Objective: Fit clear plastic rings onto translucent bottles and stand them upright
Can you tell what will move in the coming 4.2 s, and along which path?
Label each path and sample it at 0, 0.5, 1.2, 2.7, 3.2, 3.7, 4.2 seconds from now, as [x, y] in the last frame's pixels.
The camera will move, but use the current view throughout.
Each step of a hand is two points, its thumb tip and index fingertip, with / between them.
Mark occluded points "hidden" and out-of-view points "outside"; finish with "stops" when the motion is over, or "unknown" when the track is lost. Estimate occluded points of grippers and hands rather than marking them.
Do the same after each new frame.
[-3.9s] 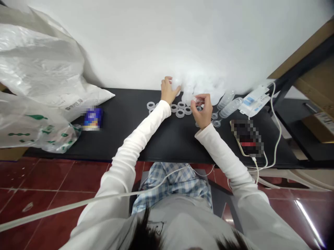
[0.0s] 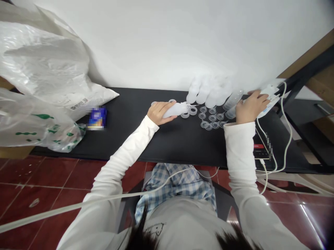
translucent baby bottle: [174, 110] [172, 109] [169, 119] [150, 95] stops
clear ring with nipple: [186, 107] [183, 105] [182, 115] [151, 86] [144, 85] stops
clear dome bottle cap: [245, 101] [239, 93] [189, 115] [152, 82] [143, 80] stops
clear plastic ring: hidden hidden [166, 113] [166, 113] [166, 113] [168, 113] [177, 109]
clear silicone nipple: [205, 125] [205, 125] hidden hidden hidden hidden [180, 111]
left hand: [176, 116]/[174, 103] [175, 115]/[172, 101] [173, 109]/[178, 116] [156, 95]/[144, 88] [150, 98]/[139, 90] [171, 114]/[165, 109] [171, 103]/[175, 106]
right hand: [241, 104]/[248, 95] [236, 85]/[233, 85] [185, 113]/[186, 110] [188, 112]/[186, 111] [194, 124]/[193, 120] [206, 123]/[196, 119] [182, 114]/[179, 113]

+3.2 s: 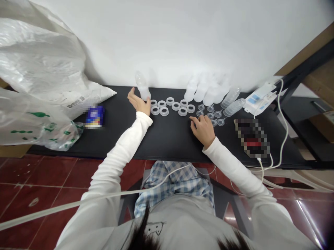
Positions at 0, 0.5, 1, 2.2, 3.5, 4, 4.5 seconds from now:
clear plastic ring: [164, 111] [165, 111] [174, 106] [180, 107] [177, 108] [181, 105] [191, 103]
clear silicone nipple: hidden hidden [177, 109] [180, 109] [178, 110] [179, 109] [191, 105]
left hand: [148, 96]/[137, 88] [170, 112]/[163, 107] [168, 101]/[173, 104] [179, 110]/[177, 107] [180, 110]/[175, 109] [176, 108]/[176, 106] [191, 100]/[185, 88]
right hand: [192, 122]/[191, 118] [204, 121]/[194, 117] [179, 111]/[177, 111] [179, 108]/[182, 109] [178, 109]/[180, 108] [184, 106]/[182, 100] [188, 104]/[192, 103]

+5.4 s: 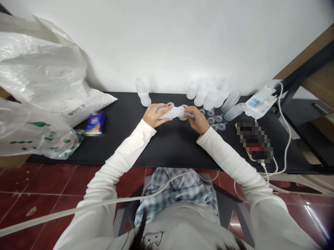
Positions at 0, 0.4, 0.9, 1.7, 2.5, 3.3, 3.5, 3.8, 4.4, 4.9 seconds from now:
clear plastic ring: [182, 112] [183, 114] [183, 116] [184, 117] [174, 102] [179, 108] [181, 112] [185, 119] [186, 111] [162, 86]
clear silicone nipple: [187, 113] [187, 114] [187, 115] hidden [179, 99] [185, 106] [185, 111] [179, 103] [170, 90] [163, 79]
translucent baby bottle: [169, 113] [170, 115] [172, 118] [173, 118] [165, 108] [169, 111] [171, 114] [172, 123] [177, 114] [161, 93]
clear dome bottle cap: [241, 108] [241, 108] [241, 108] [241, 108] [239, 107] [201, 102] [187, 111] [192, 119] [191, 109] [163, 79]
left hand: [171, 120]/[171, 107] [171, 122]/[171, 108] [173, 124]/[174, 111] [171, 120]/[178, 117] [169, 113]/[163, 101] [171, 116]/[169, 105] [174, 121]/[173, 108] [176, 118]/[180, 116] [182, 120]/[179, 106] [168, 94]/[158, 85]
right hand: [184, 116]/[182, 113] [185, 117]/[181, 114] [183, 117]/[183, 110] [185, 110]/[185, 125] [240, 107]/[242, 100] [206, 99]/[202, 96] [188, 112]/[186, 105] [188, 115]/[185, 113] [191, 99]/[189, 106] [192, 105]/[190, 108]

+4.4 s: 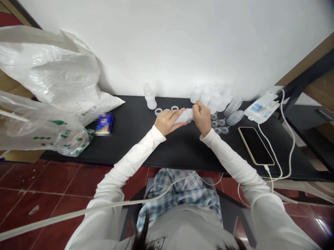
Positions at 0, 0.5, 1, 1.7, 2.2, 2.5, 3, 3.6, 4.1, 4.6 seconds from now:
clear plastic ring: [191, 114] [169, 90] [162, 91] stops
clear silicone nipple: [176, 94] [169, 85] [161, 86] stops
translucent baby bottle: [182, 117] [167, 97] [163, 98] stops
clear dome bottle cap: [196, 112] [169, 85] [161, 86] stops
clear plastic ring: hidden hidden hidden [168, 121] [180, 115] [179, 113] [182, 113] stops
clear silicone nipple: hidden hidden hidden [209, 130] [198, 125] [184, 115] stops
left hand: [186, 123]/[184, 109] [173, 98]/[164, 90] [171, 96]/[160, 86] [171, 124]/[168, 120] [178, 108]/[180, 111] [177, 109]/[178, 110] [182, 114]/[183, 111] [183, 115]/[179, 115] [183, 117]/[182, 112] [184, 116]/[177, 114]
right hand: [195, 104]/[193, 110] [196, 108]/[194, 112] [188, 119]/[189, 121] [208, 132]/[208, 131] [199, 124]/[196, 120] [184, 115]/[185, 113] [184, 114]/[187, 113] [182, 115]/[184, 115] stops

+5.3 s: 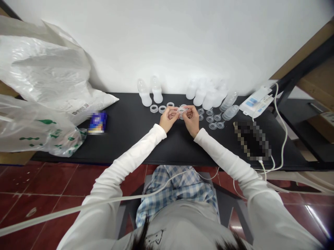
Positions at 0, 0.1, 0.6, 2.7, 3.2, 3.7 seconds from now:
clear plastic ring: [181, 110] [180, 111] [179, 111] [183, 116] [182, 119] [182, 120]
clear silicone nipple: [182, 112] [181, 113] [180, 113] [184, 116] [183, 120] [183, 121]
right hand: [181, 111]/[183, 109] [181, 111]/[183, 109] [180, 112]/[182, 111] [183, 116]/[185, 114] [182, 118]/[183, 116] [182, 120]/[182, 117]

